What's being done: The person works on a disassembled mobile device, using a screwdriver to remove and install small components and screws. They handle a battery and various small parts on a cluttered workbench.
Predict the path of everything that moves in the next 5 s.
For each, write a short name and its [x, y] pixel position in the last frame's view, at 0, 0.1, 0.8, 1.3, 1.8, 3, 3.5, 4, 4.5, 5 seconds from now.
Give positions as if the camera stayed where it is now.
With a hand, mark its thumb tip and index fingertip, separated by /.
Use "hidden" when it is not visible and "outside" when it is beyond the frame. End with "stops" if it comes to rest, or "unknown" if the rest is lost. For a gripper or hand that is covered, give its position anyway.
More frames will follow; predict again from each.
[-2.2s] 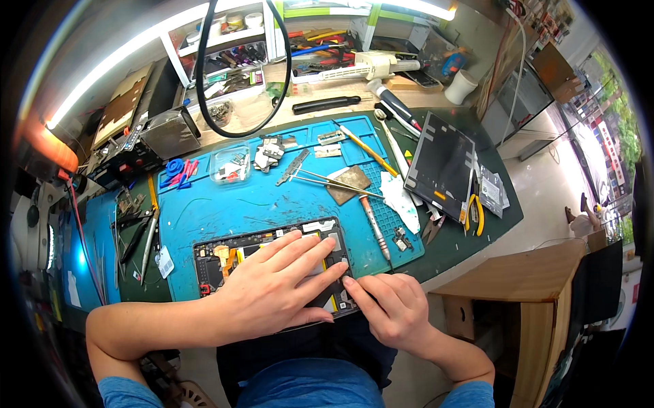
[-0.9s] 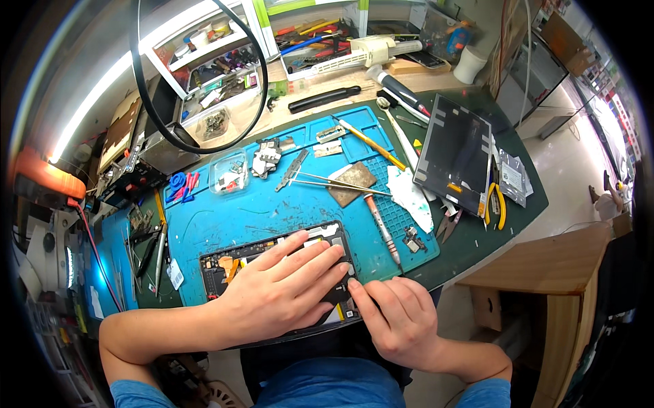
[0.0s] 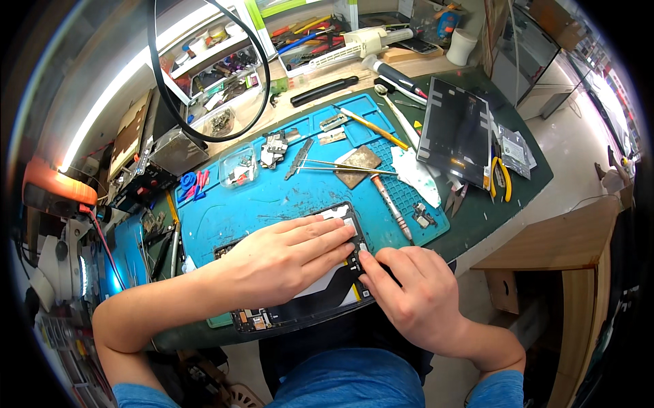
silver precision screwdriver: [392, 207] [392, 207] [392, 207] [392, 207] [392, 207] [268, 133] [289, 136] [342, 184] [373, 247] [396, 217]
left hand: [316, 267]/[346, 246] [312, 266]/[345, 246] [318, 280]/[353, 253] [315, 284]/[353, 250] [328, 272]/[356, 238] [358, 265]/[367, 239] [249, 183]/[240, 166] [297, 219]/[291, 215] [344, 265]/[349, 243] [358, 311]/[362, 261]
right hand: [367, 282]/[366, 256] [365, 288]/[366, 259] [362, 295]/[369, 268] [356, 307]/[370, 269] [395, 246]/[391, 217] [267, 130]/[274, 121] [291, 124]/[299, 105] [340, 187]/[348, 143] [368, 241]/[366, 177] [387, 222]/[390, 159]

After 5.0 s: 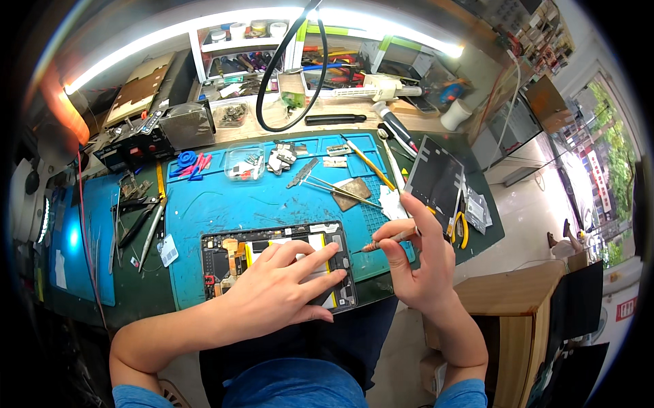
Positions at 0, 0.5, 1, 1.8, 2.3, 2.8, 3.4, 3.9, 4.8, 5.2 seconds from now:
silver precision screwdriver: [391, 240] [375, 249] [380, 240] [373, 248] [377, 244] [378, 244] [369, 239] [382, 232] [364, 235] [376, 241]
left hand: [328, 318]/[339, 274] [328, 326]/[345, 276] [333, 326]/[348, 275] [337, 328]/[347, 274] [337, 328]/[347, 273] [335, 326]/[346, 273] [329, 319]/[341, 265] [337, 328]/[346, 274] [181, 294]/[178, 281] [214, 280]/[211, 257]
right hand: [376, 243]/[395, 195] [360, 259]/[370, 213] [367, 246]/[380, 201] [363, 259]/[360, 222] [363, 252]/[362, 206] [360, 251]/[357, 205] [363, 246]/[359, 199] [380, 232]/[393, 180] [368, 236]/[368, 220] [265, 279]/[245, 247]

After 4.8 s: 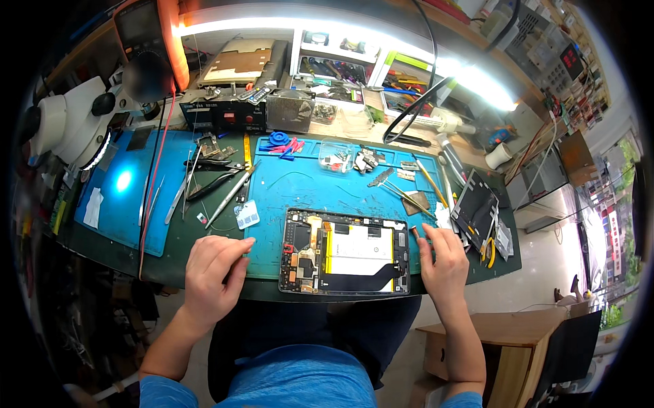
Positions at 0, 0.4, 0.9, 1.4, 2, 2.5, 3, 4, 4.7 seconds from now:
silver shield plate with black and copper underside: [367, 159] [367, 159] [367, 159] [367, 159] [371, 160] [371, 169] [323, 183] [327, 184] [310, 211]
left hand: [246, 259]/[253, 244] [284, 252]/[292, 229] [269, 251]/[290, 235] [266, 247]/[285, 227] [268, 239]/[280, 220] [286, 229]/[293, 201] [313, 186]/[315, 177] [315, 187]/[318, 180] [314, 197]/[316, 196]
right hand: [420, 241]/[423, 227] [334, 259]/[328, 226] [357, 258]/[352, 233] [395, 215]/[395, 200] [368, 170]/[373, 157] [382, 164]/[373, 172] [356, 188]/[360, 180] [336, 192]/[338, 171] [326, 235]/[326, 211]

